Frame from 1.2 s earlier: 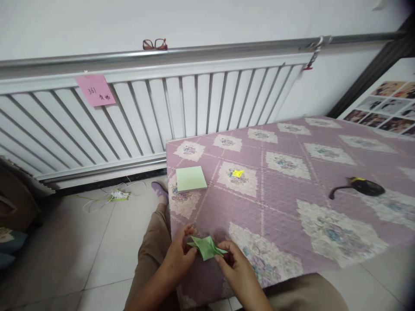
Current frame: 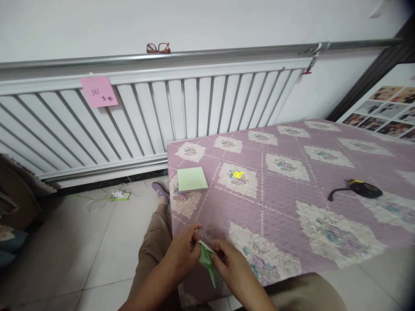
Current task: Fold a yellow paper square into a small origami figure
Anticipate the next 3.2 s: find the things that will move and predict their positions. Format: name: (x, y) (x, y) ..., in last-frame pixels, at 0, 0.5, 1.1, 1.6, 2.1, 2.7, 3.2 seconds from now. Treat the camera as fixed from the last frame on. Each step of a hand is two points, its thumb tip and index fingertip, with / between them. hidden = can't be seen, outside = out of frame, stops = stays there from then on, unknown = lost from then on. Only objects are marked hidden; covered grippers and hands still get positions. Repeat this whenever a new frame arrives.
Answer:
light green folded origami paper: (206, 258) (212, 259) (213, 264) (207, 265) (205, 255) (210, 252) (213, 249)
left hand: (197, 244)/(203, 227) (210, 263)/(207, 241) (199, 252)/(209, 242) (196, 243)/(197, 249) (191, 235)/(187, 240) (188, 235)/(186, 241) (190, 236)/(190, 242)
right hand: (213, 253)/(208, 248) (215, 246)/(217, 259) (214, 249)/(213, 254) (213, 263)/(210, 267) (218, 252)/(218, 259) (228, 247)/(226, 239) (229, 245)/(231, 228)

